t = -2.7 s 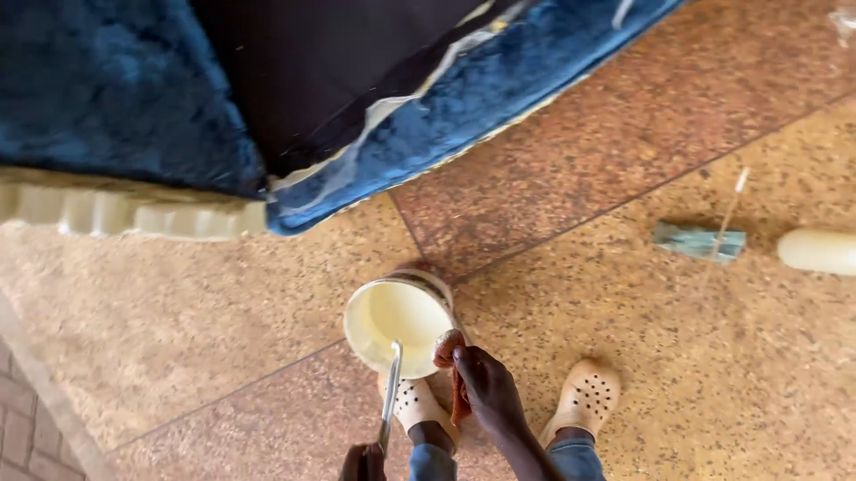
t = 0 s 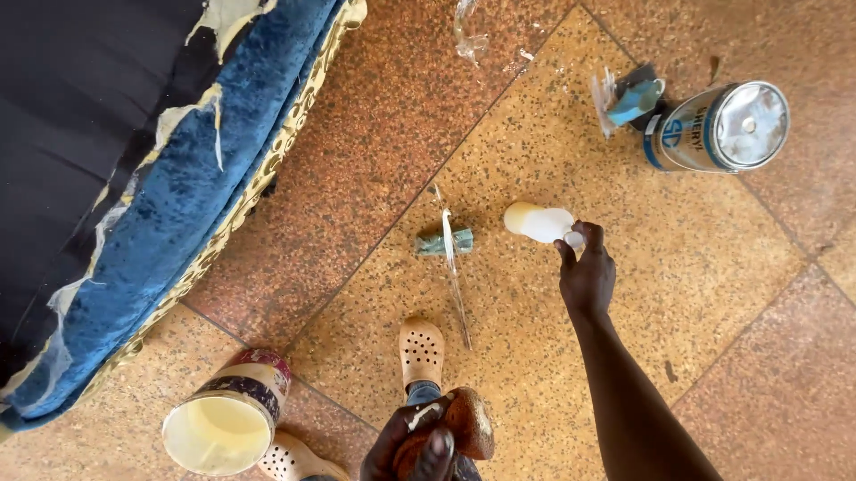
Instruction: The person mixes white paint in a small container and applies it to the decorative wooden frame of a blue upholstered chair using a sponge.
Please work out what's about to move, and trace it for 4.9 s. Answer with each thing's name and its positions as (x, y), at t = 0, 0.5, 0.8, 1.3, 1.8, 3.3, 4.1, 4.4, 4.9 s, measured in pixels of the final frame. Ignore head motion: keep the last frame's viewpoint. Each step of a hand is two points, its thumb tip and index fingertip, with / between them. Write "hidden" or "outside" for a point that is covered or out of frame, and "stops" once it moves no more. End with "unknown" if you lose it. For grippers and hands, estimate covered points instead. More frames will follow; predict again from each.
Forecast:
orange sponge pad: (455, 430) (439, 411) outside outside outside hidden outside hidden outside
left hand: (447, 438)/(443, 411) (410, 400)/(428, 375) unknown
right hand: (562, 243)/(582, 226) (531, 244)/(582, 201) (475, 287)/(503, 245) (170, 438)/(164, 380) (302, 440)/(300, 416) outside (54, 376)/(50, 352) outside outside

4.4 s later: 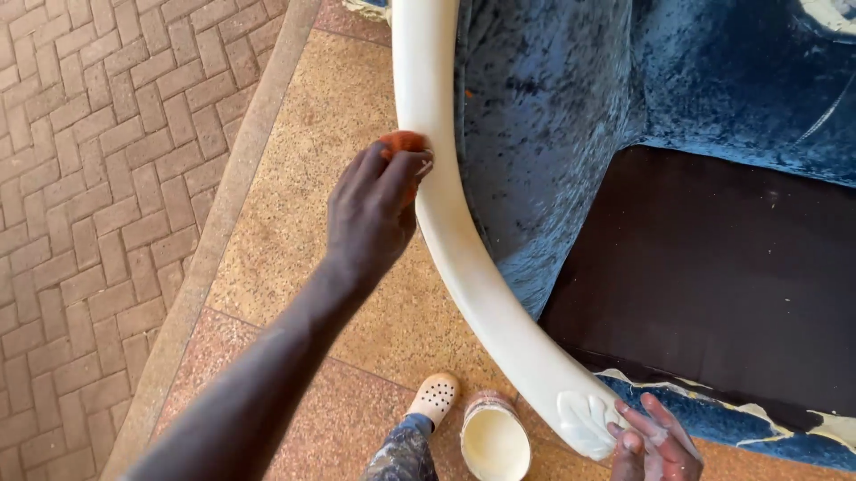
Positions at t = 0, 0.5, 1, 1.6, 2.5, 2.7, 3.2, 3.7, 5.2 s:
orange sponge pad: (404, 147) (417, 230) (502, 316) (601, 416) (435, 146) outside (403, 7) (424, 116) (462, 445)
left hand: (427, 183)/(436, 169) (440, 262)/(450, 246) (620, 461)/(622, 453) (620, 435)/(617, 429) (433, 160)/(450, 146) outside outside (432, 123)/(433, 139) (462, 443)/(464, 437)
right hand: (634, 427)/(639, 420) (674, 454)/(674, 444) outside outside (604, 432)/(588, 403) (589, 401)/(569, 374) (560, 322)/(530, 314) (563, 341)/(542, 330) (548, 422)/(537, 421)

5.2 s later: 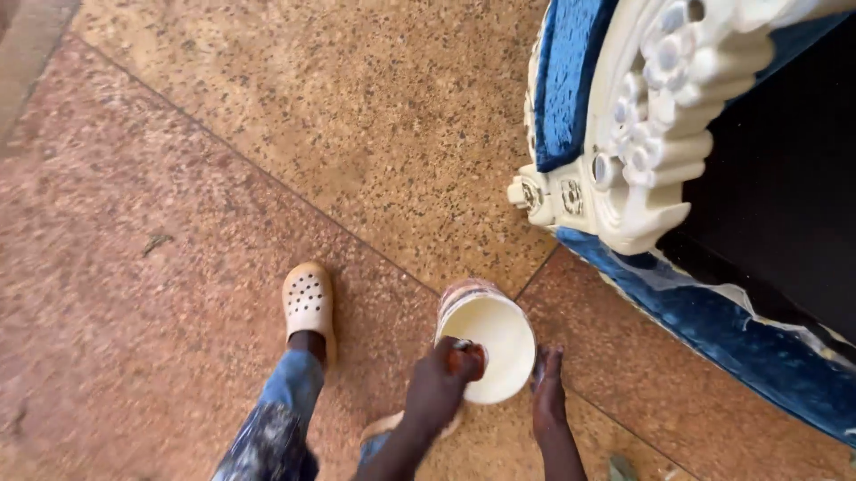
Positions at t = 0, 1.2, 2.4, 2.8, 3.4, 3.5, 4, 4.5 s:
small paint container: (484, 342) (484, 342) (446, 193) (439, 51) outside stops
orange sponge pad: (469, 358) hidden (407, 194) (405, 58) outside outside hidden hidden
left hand: (473, 356)/(472, 348) (470, 365)/(466, 364) (407, 165)/(414, 170) (406, 9)/(406, 32) unknown
right hand: (565, 354)/(539, 347) (556, 394)/(518, 375) unknown

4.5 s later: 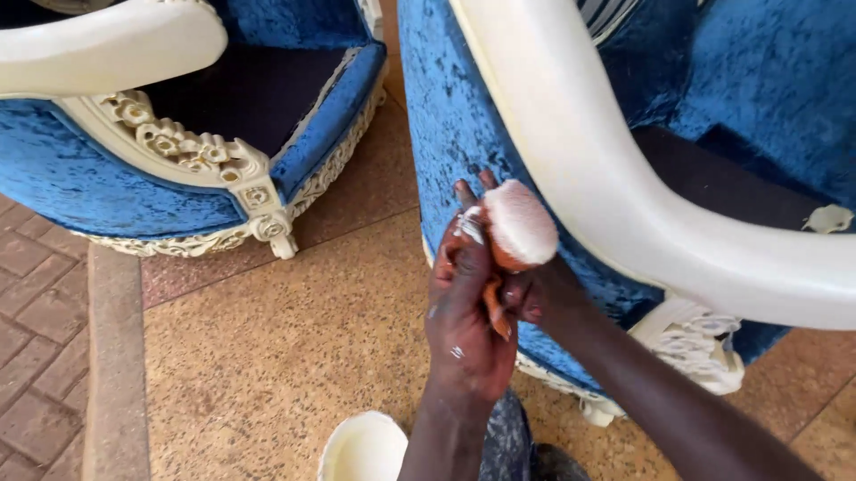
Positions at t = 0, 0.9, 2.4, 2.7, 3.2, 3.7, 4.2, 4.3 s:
orange sponge pad: (515, 230) (602, 265) (512, 129) (536, 149) (530, 183) (406, 5) (547, 198) (495, 104)
left hand: (473, 240)/(494, 218) (583, 290)/(616, 296) (534, 161)/(535, 145) (538, 164)/(561, 141) (511, 216)/(534, 181) outside (527, 238)/(554, 200) (488, 144)/(496, 121)
right hand: (479, 246)/(470, 195) (590, 299)/(577, 305) (620, 284)/(555, 271) (606, 284)/(552, 273) (534, 303)/(519, 280) (537, 239)/(500, 234) (518, 247)/(502, 241) (522, 246)/(498, 238)

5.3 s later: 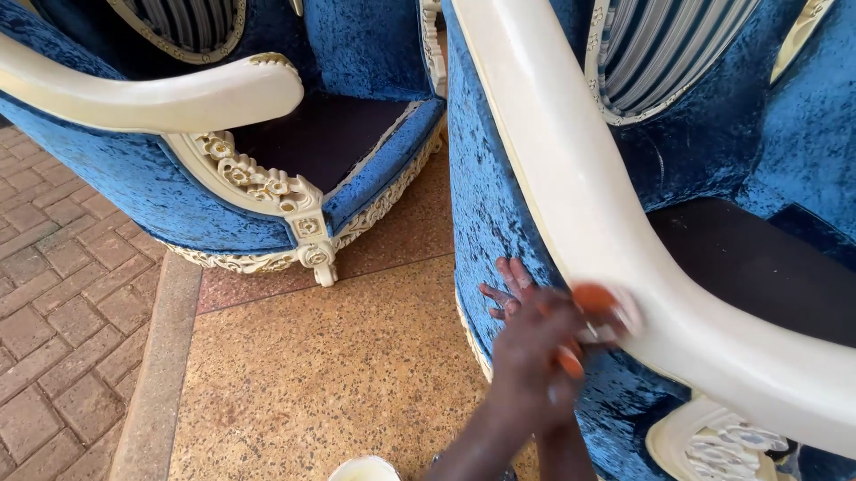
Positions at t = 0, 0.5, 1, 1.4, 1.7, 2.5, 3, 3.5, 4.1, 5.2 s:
orange sponge pad: (598, 311) (593, 281) outside (517, 163) outside (620, 270) outside (480, 57) outside (372, 430)
left hand: (589, 334)/(603, 317) (561, 296)/(582, 274) outside (516, 173)/(518, 175) outside (595, 257)/(614, 234) outside (473, 110)/(498, 75) outside (361, 426)/(378, 420)
right hand: (536, 327)/(525, 272) (534, 319)/(525, 296) (483, 338)/(463, 313) (489, 332)/(468, 311) (482, 331)/(469, 318) (483, 314)/(478, 280) (474, 307)/(461, 288) (469, 332)/(461, 318) (419, 471)/(422, 446) (495, 344)/(496, 301)

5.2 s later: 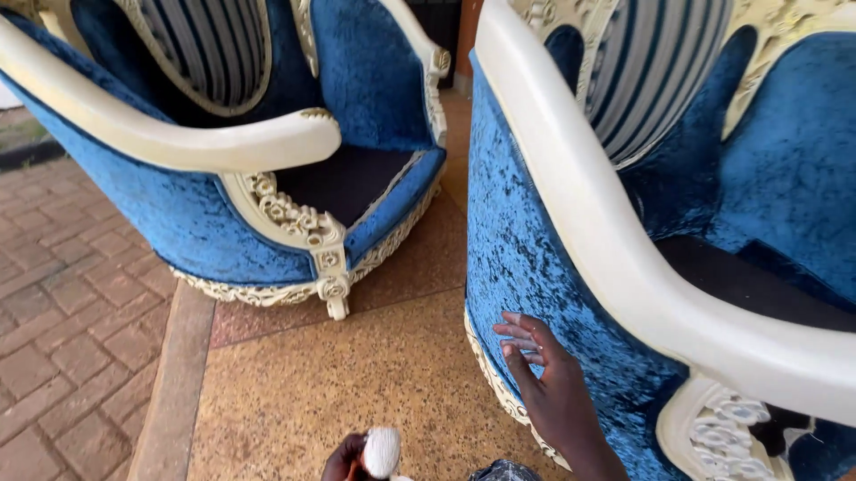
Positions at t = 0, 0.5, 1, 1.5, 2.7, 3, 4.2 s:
orange sponge pad: (379, 454) (440, 269) (511, 120) (496, 32) (556, 144) (502, 50) (558, 89)
left hand: (368, 450)/(383, 446) (416, 271)/(434, 264) (488, 111)/(499, 115) (482, 31)/(496, 35) (530, 147)/(552, 144) (489, 45)/(501, 56) (555, 95)/(564, 94)
right hand: (506, 351)/(504, 321) (523, 323)/(515, 299) (633, 154)/(605, 163) (603, 70)/(617, 71) (648, 60)/(663, 73) (652, 75)/(666, 83) (755, 15)/(763, 48)

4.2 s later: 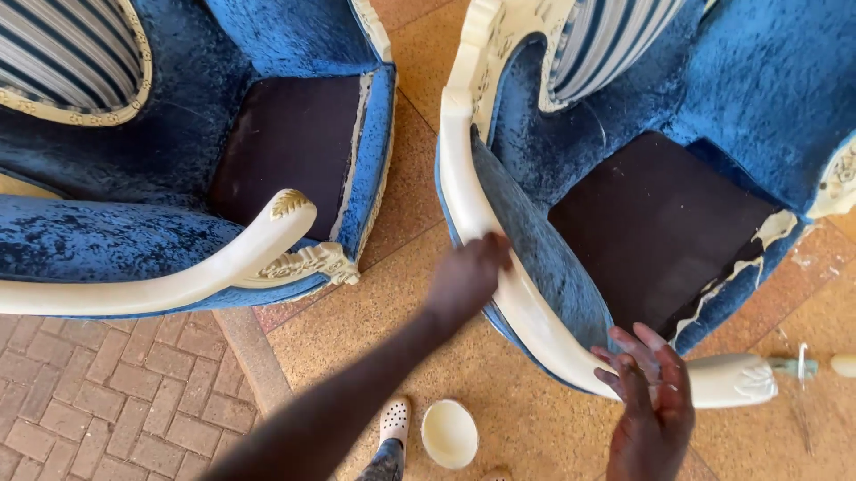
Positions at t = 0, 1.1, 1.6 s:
orange sponge pad: (498, 247) (574, 365) (521, 272)
left hand: (496, 261)/(503, 252) (579, 396)/(579, 381) (521, 278)/(517, 275)
right hand: (626, 361)/(641, 332) (581, 454)/(600, 427) (605, 465)/(610, 428)

